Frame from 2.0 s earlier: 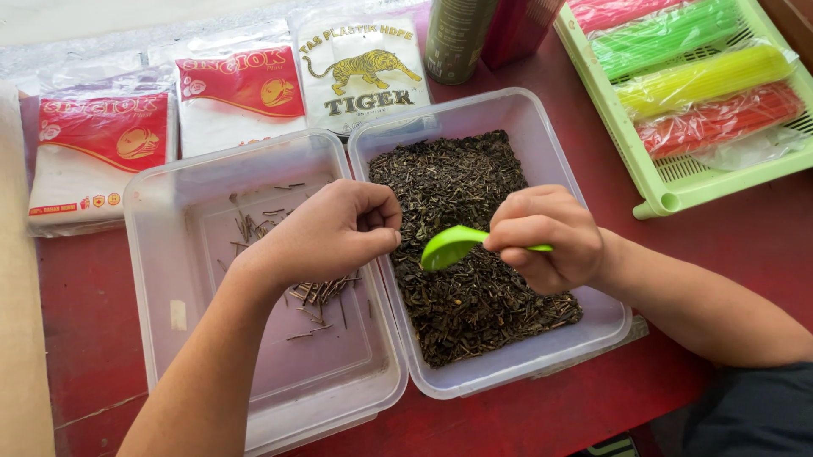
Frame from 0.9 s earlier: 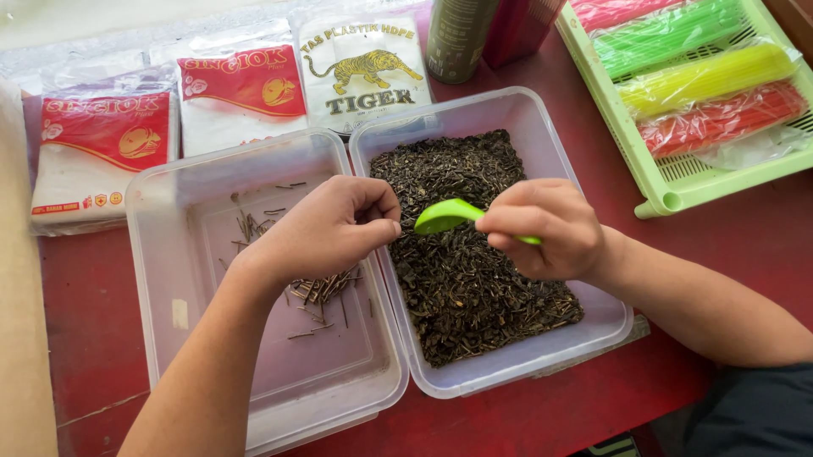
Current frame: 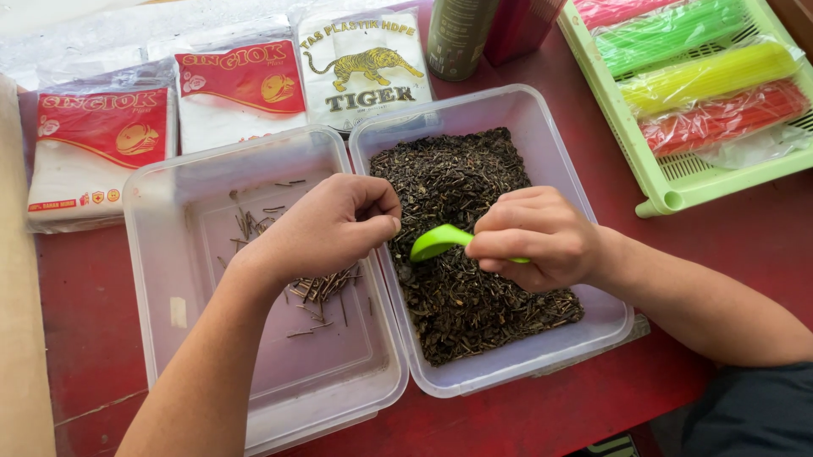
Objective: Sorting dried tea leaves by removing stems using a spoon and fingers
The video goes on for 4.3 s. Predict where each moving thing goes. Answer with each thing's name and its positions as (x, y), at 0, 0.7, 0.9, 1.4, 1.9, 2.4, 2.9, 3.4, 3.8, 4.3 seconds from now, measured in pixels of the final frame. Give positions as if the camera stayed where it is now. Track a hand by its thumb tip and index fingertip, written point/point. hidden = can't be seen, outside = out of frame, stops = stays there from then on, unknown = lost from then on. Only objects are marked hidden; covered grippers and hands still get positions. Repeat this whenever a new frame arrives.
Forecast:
green plastic spoon: (455, 237) (449, 225) (447, 227) (478, 207) (480, 207) (507, 170) (504, 180) (501, 182) (494, 194) (480, 204)
right hand: (488, 263)/(470, 256) (487, 250)/(466, 241) (482, 251)/(461, 243) (506, 221)/(494, 211) (495, 199)/(482, 197) (546, 193)/(531, 176) (528, 187)/(519, 178) (518, 177)/(515, 178) (509, 194)/(506, 188) (491, 221)/(483, 208)

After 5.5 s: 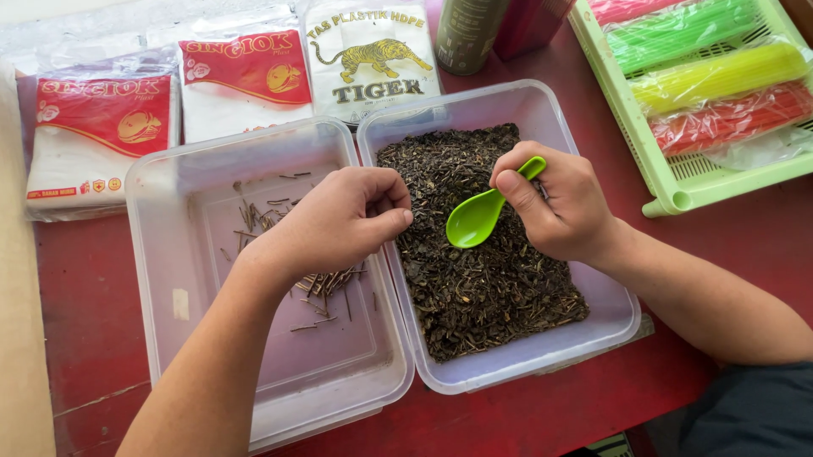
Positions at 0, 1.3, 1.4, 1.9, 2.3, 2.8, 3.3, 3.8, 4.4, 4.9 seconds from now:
green plastic spoon: (488, 206) (488, 225) (496, 215) (466, 234) (471, 244) (484, 229) (493, 198) (518, 231) (481, 227) (484, 242)
right hand: (504, 166)/(488, 182) (501, 191)/(485, 203) (515, 177)/(498, 194) (497, 254)/(479, 246) (497, 259)/(476, 252) (499, 191)/(485, 212) (508, 221)/(499, 204) (526, 225)/(529, 222) (501, 253)/(484, 239) (488, 231)/(480, 230)

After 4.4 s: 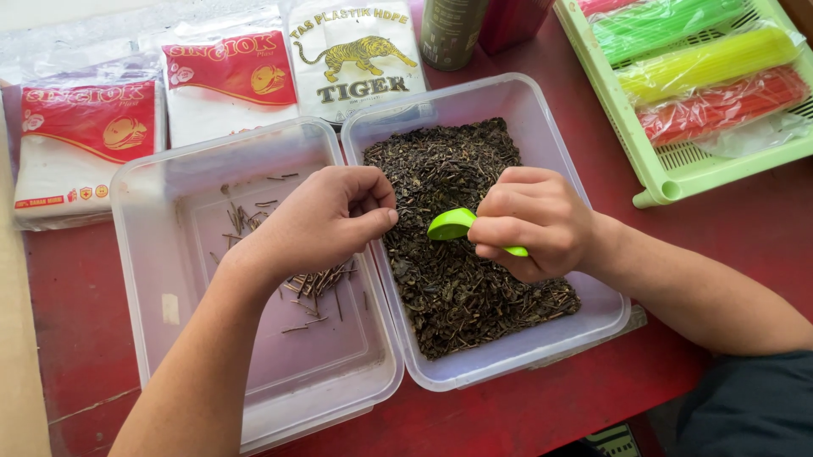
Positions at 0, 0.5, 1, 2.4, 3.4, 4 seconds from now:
green plastic spoon: (464, 223) (469, 239) (467, 234) (462, 239) (444, 228) (435, 233)
right hand: (484, 249)/(468, 236) (471, 227)/(465, 227) (468, 201)/(463, 213) (470, 223)/(459, 228) (466, 227)/(453, 230) (466, 248)/(447, 244)

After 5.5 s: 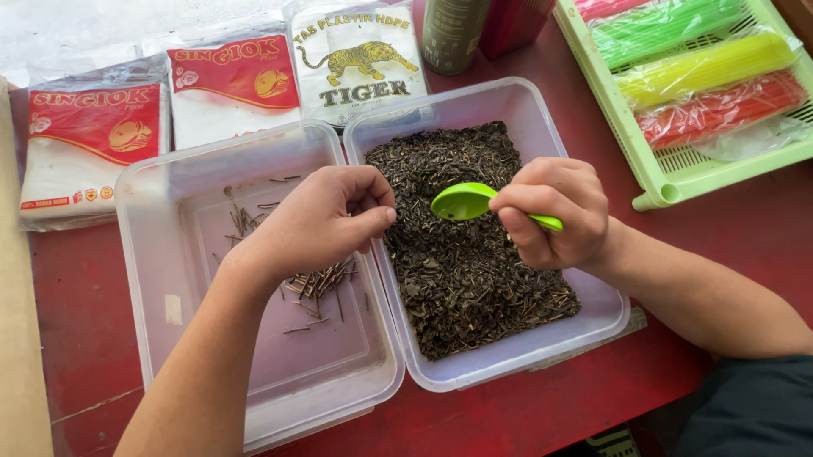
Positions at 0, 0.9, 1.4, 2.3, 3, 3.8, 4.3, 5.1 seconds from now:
green plastic spoon: (481, 201) (476, 157) (471, 153) (478, 174) (466, 160) (479, 135) (486, 162) (485, 171)
left hand: (389, 218)/(388, 223) (389, 225)/(390, 222) (310, 273)/(302, 281) (401, 203)/(387, 199) (401, 189)/(390, 202) (399, 188)/(389, 204) (401, 194)/(390, 205) (401, 195)/(389, 208)
right hand: (507, 214)/(495, 204) (509, 169)/(491, 156) (500, 161)/(480, 148) (497, 204)/(478, 189) (490, 169)/(473, 165) (501, 148)/(488, 139) (504, 174)/(495, 167) (511, 144)/(497, 159)

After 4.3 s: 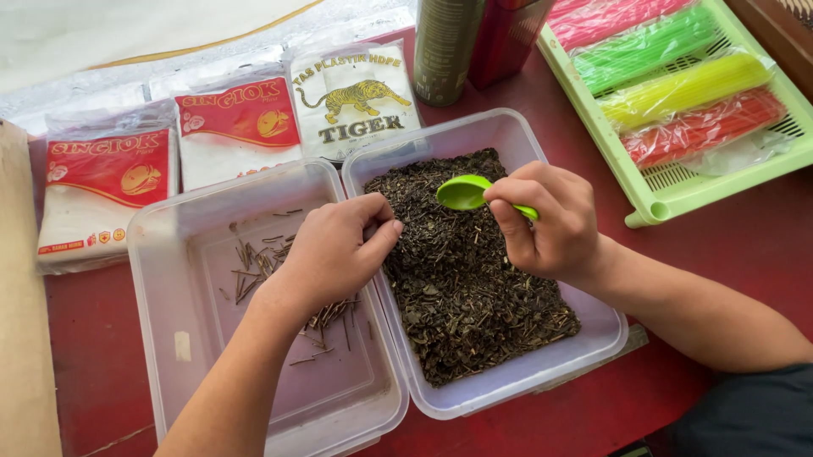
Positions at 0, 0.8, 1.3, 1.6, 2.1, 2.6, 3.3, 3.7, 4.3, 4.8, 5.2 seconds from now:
green plastic spoon: (478, 192) (477, 200) (481, 196) (484, 202) (473, 209) (462, 213) (459, 210) (471, 197) (470, 200) (477, 189) (477, 170)
left hand: (398, 224)/(388, 234) (399, 226)/(388, 238) (399, 226)/(388, 238) (400, 226)/(389, 238) (414, 224)/(394, 241) (420, 244)/(392, 247) (409, 237)/(399, 248) (398, 238)/(397, 240) (399, 245)/(402, 239) (402, 226)/(394, 235) (399, 216)/(389, 238)
right hand: (495, 204)/(487, 196) (500, 174)/(489, 187) (516, 168)/(497, 180) (520, 173)/(501, 186) (503, 183)/(487, 194) (492, 195)/(477, 201) (488, 206)/(472, 210) (499, 190)/(486, 190) (495, 194)/(486, 196) (497, 214)/(487, 199) (501, 197)/(485, 179)

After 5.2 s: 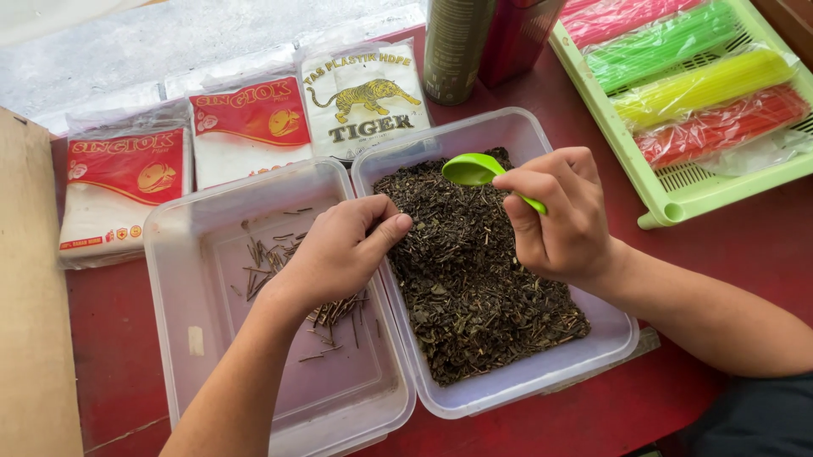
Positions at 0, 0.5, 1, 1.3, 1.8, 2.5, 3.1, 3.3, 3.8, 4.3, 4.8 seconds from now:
green plastic spoon: (486, 171) (478, 185) (480, 183) (485, 180) (486, 187) (493, 194) (495, 194) (497, 192) (500, 188) (498, 200) (522, 176)
left hand: (408, 216)/(398, 238) (404, 212)/(390, 244) (402, 213)/(389, 241) (402, 216)/(392, 240) (406, 220)/(392, 245) (407, 228)/(401, 242) (404, 219)/(397, 238) (393, 227)/(389, 246) (337, 270)/(343, 259) (322, 263)/(330, 249) (350, 242)/(351, 241)
right hand: (510, 199)/(495, 180) (501, 194)/(489, 184) (508, 195)/(494, 182) (513, 191)/(500, 180) (511, 195)/(500, 184) (525, 205)/(511, 188) (525, 198)/(515, 186) (528, 194)/(517, 184) (528, 188)/(519, 180) (527, 182)/(511, 184) (538, 165)/(531, 162)

